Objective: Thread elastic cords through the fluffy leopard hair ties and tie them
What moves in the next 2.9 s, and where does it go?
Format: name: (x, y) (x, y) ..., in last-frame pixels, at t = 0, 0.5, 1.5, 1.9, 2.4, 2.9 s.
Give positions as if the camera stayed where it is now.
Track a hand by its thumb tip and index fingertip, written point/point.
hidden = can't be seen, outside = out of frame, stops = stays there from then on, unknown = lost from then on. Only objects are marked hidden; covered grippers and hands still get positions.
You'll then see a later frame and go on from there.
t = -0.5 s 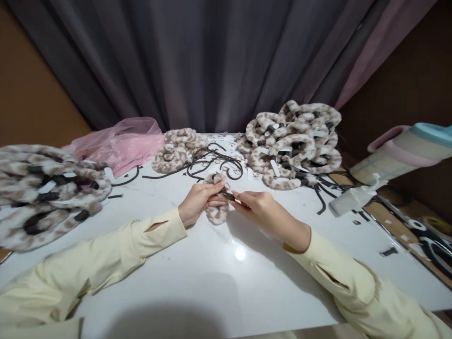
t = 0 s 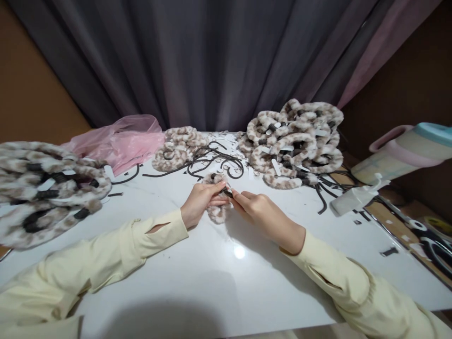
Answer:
pink thread snips: (234, 197) (229, 194) (234, 198) (231, 197) (236, 195) (258, 193)
left hand: (229, 181)/(230, 189) (225, 181)/(228, 187) (225, 183)/(224, 188) (220, 185)/(223, 191) (224, 176)/(229, 189) (237, 197)/(235, 193)
right hand: (235, 202)/(230, 197) (228, 201)/(226, 200) (232, 200)/(236, 212) (228, 199)/(229, 208) (233, 198)/(237, 207) (252, 185)/(254, 191)

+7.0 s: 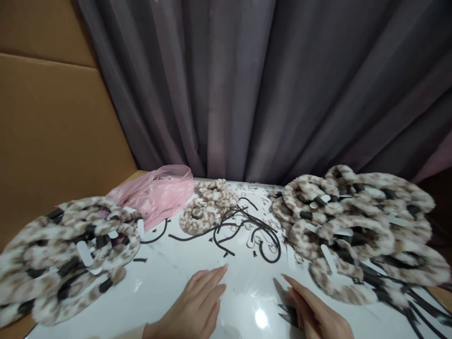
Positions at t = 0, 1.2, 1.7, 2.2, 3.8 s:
fluffy leopard hair tie: hidden (160, 37) (188, 300) (221, 264) (232, 316)
black elastic cord: hidden hidden (237, 218) (382, 292) hidden
left hand: (213, 301)/(226, 291) outside/(149, 55) (189, 237)/(203, 253) (223, 279)/(214, 270) (212, 295)/(218, 300)
right hand: (299, 299)/(284, 279) (224, 220)/(221, 222) (243, 211)/(241, 209) (368, 243)/(364, 223) outside

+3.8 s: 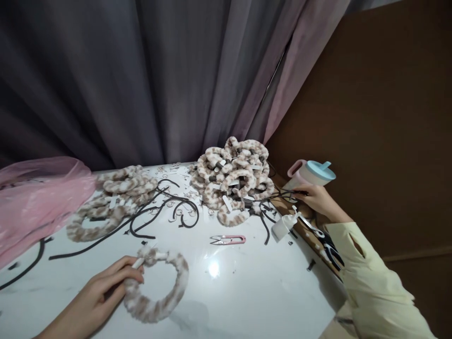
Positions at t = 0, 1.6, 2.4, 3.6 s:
black elastic cord: hidden (269, 197) (275, 170) (146, 97)
left hand: (131, 282)/(140, 282) (126, 280)/(137, 288) (128, 277)/(137, 289) (107, 261)/(115, 243)
right hand: (292, 194)/(289, 194) (277, 201)/(268, 199) (284, 167)/(288, 166) (176, 118)/(179, 117)

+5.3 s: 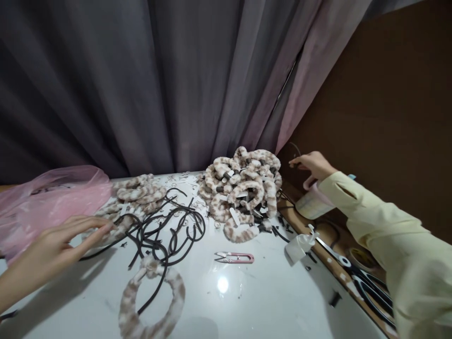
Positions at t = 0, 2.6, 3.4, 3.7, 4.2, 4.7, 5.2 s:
bunch of black elastic cords: (294, 155) (274, 161) (287, 203) (284, 199) (297, 115) (219, 170) (154, 216)
tumbler with blue lid and pink handle: (319, 199) (316, 177) (315, 176) (313, 178) (302, 182) (308, 183) (308, 183)
left hand: (105, 230)/(111, 228) (288, 146)/(287, 148) (292, 189)/(283, 197) (288, 197)/(286, 192) (305, 106)/(295, 116) unknown
right hand: (292, 146)/(293, 145) (318, 174)/(340, 167) (317, 173)/(339, 167) (315, 175)/(336, 169) (302, 177)/(323, 173) (278, 200)/(278, 199) (311, 200)/(310, 202)

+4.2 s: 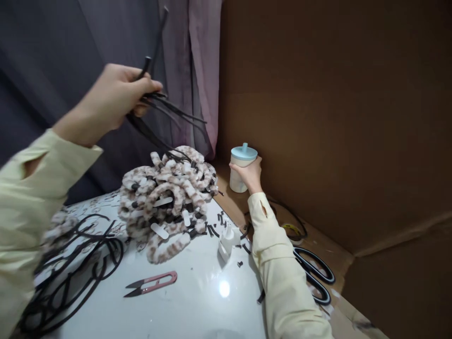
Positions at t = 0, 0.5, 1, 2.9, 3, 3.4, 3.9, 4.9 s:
bunch of black elastic cords: (150, 98) (77, 184) (4, 269) hidden hidden hidden hidden hidden
bunch of black elastic cords: hidden hidden (238, 189) (251, 168) (253, 162) (93, 145) (25, 277) outside
right hand: (232, 164)/(251, 155) (217, 193)/(220, 193) (242, 186)/(242, 187) (255, 165)/(252, 160) (258, 158)/(255, 152) (66, 153)/(69, 148) (36, 291)/(13, 311) outside

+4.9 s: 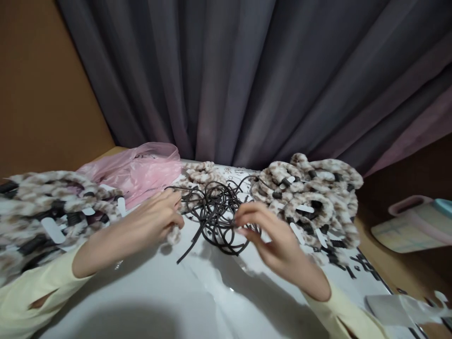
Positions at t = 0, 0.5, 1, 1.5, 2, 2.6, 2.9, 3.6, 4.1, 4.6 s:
fluffy leopard hair tie: (172, 233) (192, 227) (234, 225) (230, 248) (231, 229) (222, 238) (223, 238) (240, 245) (244, 246) (224, 277)
black elastic cord: (237, 227) (303, 215) (313, 226) (299, 235) (289, 233) (259, 222) (256, 223) (263, 224) (265, 224) (251, 239)
left hand: (172, 220)/(176, 230) (201, 215)/(207, 223) (232, 219)/(244, 205) (225, 216)/(237, 231) (254, 221)/(255, 213) (260, 204)/(256, 221) (258, 210)/(252, 225) (261, 232)/(267, 221) (265, 236)/(267, 212) (239, 235)/(231, 241)
right hand: (242, 229)/(236, 232) (306, 183)/(307, 174) (305, 202)/(296, 192) (276, 222)/(273, 226) (268, 225)/(265, 228) (269, 230)/(253, 233) (263, 228)/(252, 229) (270, 230)/(260, 232) (273, 231)/(262, 231) (247, 239)/(242, 243)

